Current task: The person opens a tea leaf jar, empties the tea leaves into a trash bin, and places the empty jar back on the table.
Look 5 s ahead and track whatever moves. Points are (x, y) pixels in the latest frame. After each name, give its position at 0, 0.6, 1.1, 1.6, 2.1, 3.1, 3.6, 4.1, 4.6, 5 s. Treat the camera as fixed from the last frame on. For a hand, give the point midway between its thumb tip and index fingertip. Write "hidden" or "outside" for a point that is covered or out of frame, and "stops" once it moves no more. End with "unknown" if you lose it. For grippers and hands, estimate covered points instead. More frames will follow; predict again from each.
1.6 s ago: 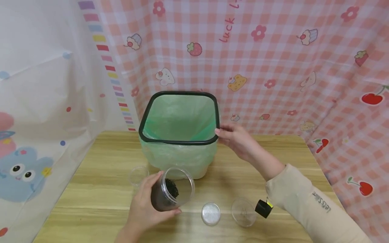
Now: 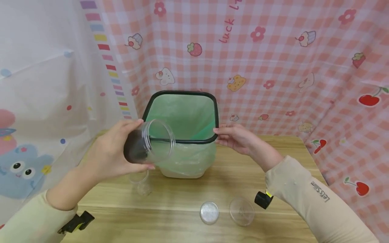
large clear plastic tea jar: (148, 143) (152, 125) (154, 114) (153, 111) (157, 112) (162, 118) (160, 113) (160, 111) (160, 108) (162, 108)
left hand: (148, 143) (151, 125) (154, 118) (156, 115) (159, 115) (159, 121) (156, 117) (158, 113) (159, 111) (162, 109)

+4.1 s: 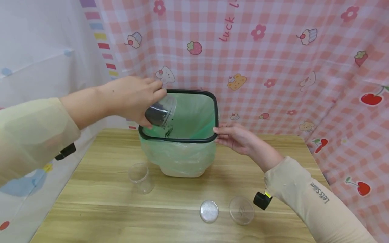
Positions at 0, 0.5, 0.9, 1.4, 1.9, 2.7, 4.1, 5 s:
large clear plastic tea jar: (159, 110) (159, 107) (161, 107) (162, 105) (165, 104) (166, 108) (165, 107) (167, 112)
left hand: (157, 113) (159, 110) (162, 109) (163, 105) (165, 104) (167, 109) (167, 107) (177, 116)

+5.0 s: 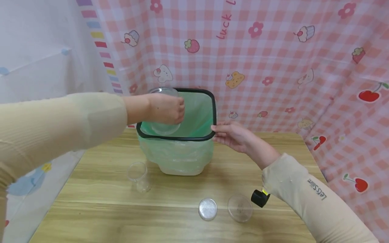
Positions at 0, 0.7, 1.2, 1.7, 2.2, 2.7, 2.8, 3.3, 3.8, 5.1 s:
large clear plastic tea jar: (165, 110) (164, 106) (167, 117) (166, 113) (168, 114) (166, 111) (164, 109) (146, 103) (112, 109) (119, 164)
left hand: (175, 114) (173, 110) (171, 123) (170, 117) (170, 115) (166, 110) (164, 109) (144, 104) (115, 109) (121, 161)
right hand: (210, 127) (210, 127) (210, 127) (210, 126) (210, 126) (211, 126) (211, 126) (222, 129) (235, 143) (255, 182)

